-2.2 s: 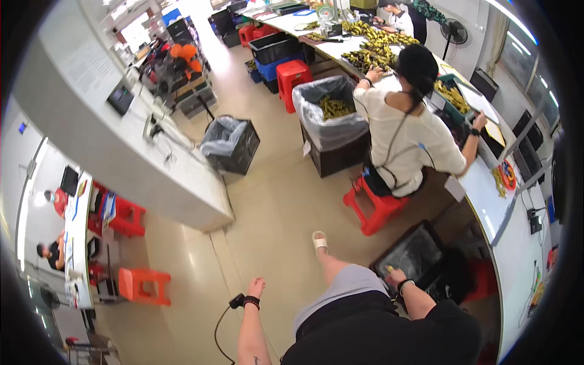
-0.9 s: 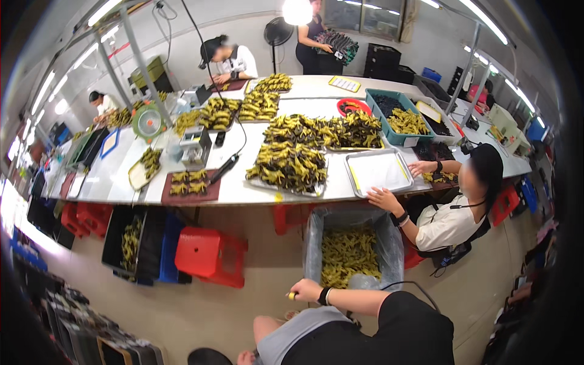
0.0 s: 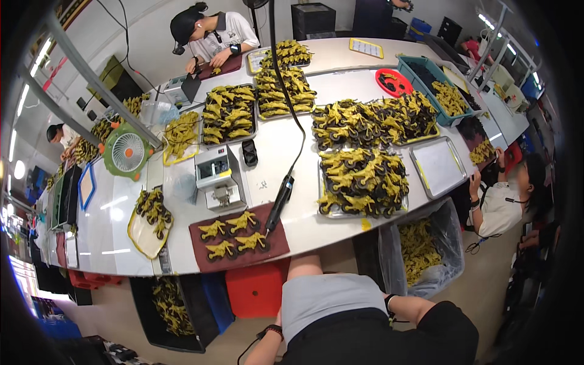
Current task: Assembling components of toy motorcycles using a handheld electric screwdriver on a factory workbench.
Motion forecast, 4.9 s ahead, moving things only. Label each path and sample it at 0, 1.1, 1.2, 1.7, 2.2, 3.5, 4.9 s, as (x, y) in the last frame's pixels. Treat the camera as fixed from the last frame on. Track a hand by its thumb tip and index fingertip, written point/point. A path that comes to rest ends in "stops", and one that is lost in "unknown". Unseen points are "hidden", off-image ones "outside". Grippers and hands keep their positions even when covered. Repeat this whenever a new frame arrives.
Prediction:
black electric screwdriver: (280, 203) (280, 203) (280, 203) (286, 199) (254, 216) (190, 203) (186, 227)
left hand: (282, 299)/(297, 301) (223, 266)/(224, 260) (225, 278)/(227, 271) (196, 265)/(197, 256) (214, 236)/(212, 225) (217, 234)/(214, 224) (219, 235)/(217, 224)
right hand: (368, 293)/(364, 303) (305, 263)/(304, 261) (313, 251)/(310, 252) (290, 194)/(302, 180) (271, 224)/(278, 196) (206, 185)/(208, 176) (191, 239)/(197, 227)

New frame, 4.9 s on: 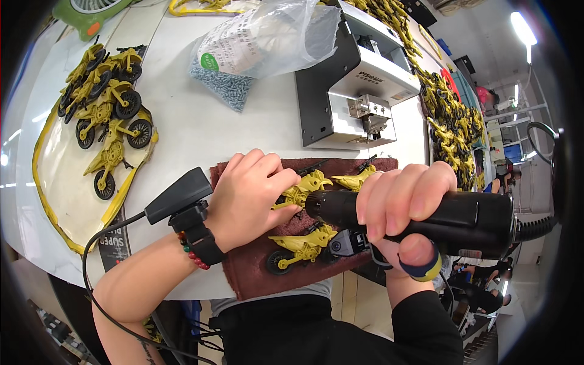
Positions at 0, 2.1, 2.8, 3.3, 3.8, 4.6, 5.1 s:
black electric screwdriver: (411, 217) (417, 173) (470, 189) (478, 125) (449, 206) (427, 215) (432, 219)
right hand: (390, 265)/(422, 212) (426, 185)/(428, 151) (520, 235)/(528, 191) (496, 107)/(487, 86) (477, 248)/(476, 197) (437, 248)/(443, 206) (453, 278)/(456, 241)

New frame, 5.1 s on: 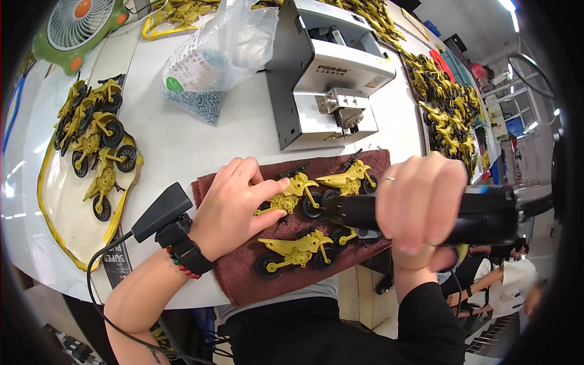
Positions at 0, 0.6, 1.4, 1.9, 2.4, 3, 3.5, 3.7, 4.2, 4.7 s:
black electric screwdriver: (420, 214) (463, 101) (366, 222) (332, 225) (408, 204) (451, 109) (398, 159) (353, 142) (344, 150) (353, 142)
left hand: (278, 214)/(284, 186) (330, 267)/(330, 207) unknown
right hand: (445, 280)/(446, 237) (487, 79)/(473, 52) (367, 278)/(389, 190) (311, 280)/(343, 198) (469, 255)/(474, 190) (482, 85)/(473, 74) (457, 185)/(429, 113) (328, 161)/(335, 104) (319, 167)/(333, 116) (378, 143)/(365, 85)

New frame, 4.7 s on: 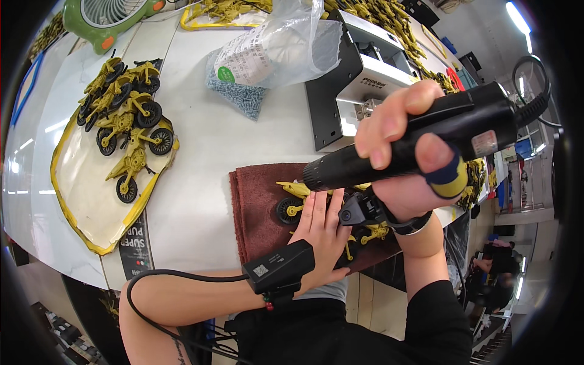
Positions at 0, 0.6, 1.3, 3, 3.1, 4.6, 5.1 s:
black electric screwdriver: (407, 143) (495, 104) (476, 129) (395, 134) (392, 134) (479, 122) (458, 220)
left hand: (346, 267)/(346, 213) (348, 267)/(354, 207) (346, 267)/(353, 207) (346, 267)/(347, 222) (346, 267)/(347, 222) (316, 260)/(318, 241) (315, 260)/(320, 238)
right hand: (427, 144)/(417, 102) (540, 117)/(532, 99) (504, 114)/(498, 98) (347, 146)/(363, 110) (348, 146)/(363, 109) (492, 100)/(485, 86) (494, 243)/(497, 205)

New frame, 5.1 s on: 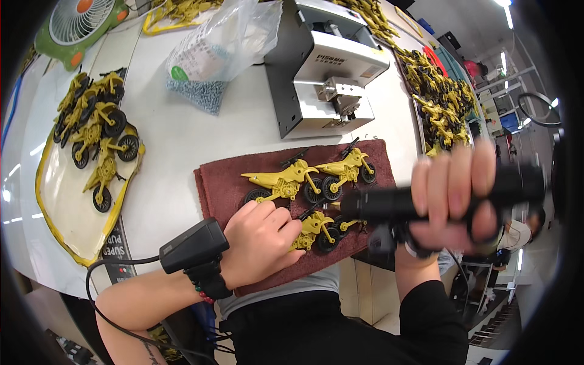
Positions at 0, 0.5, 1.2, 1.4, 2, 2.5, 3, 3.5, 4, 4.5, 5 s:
black electric screwdriver: (442, 197) (406, 261) (406, 259) (404, 246) (444, 79) (439, 158) (417, 225) (407, 228) (404, 242) (449, 233) (446, 88)
right hand: (487, 221)/(487, 177) (416, 311)/(433, 274) (409, 312)/(422, 284) (423, 302)/(435, 275) (471, 52)/(460, 39) (487, 167)/(477, 135) (438, 270)/(453, 224) (418, 279)/(434, 234) (395, 294)/(414, 251) (472, 290)/(499, 246) (465, 59)/(456, 51)

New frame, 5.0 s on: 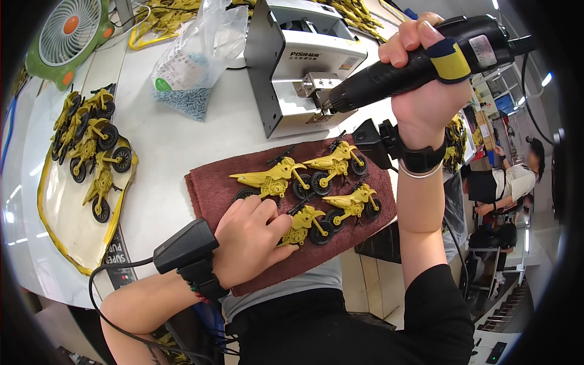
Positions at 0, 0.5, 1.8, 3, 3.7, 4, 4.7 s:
black electric screwdriver: (420, 68) (419, 65) (407, 248) (420, 67) (410, 69) (401, 229) (407, 58)
left hand: (288, 248)/(287, 226) (288, 248)/(286, 226) (289, 249)/(289, 225) (321, 258)/(318, 221) (313, 245)/(318, 218) stops
right hand: (435, 35)/(426, 29) (432, 33)/(419, 25) (411, 296)/(427, 266) (434, 28)/(422, 14) (430, 35)/(417, 25) (449, 286)/(469, 230) (427, 19)/(419, 18)

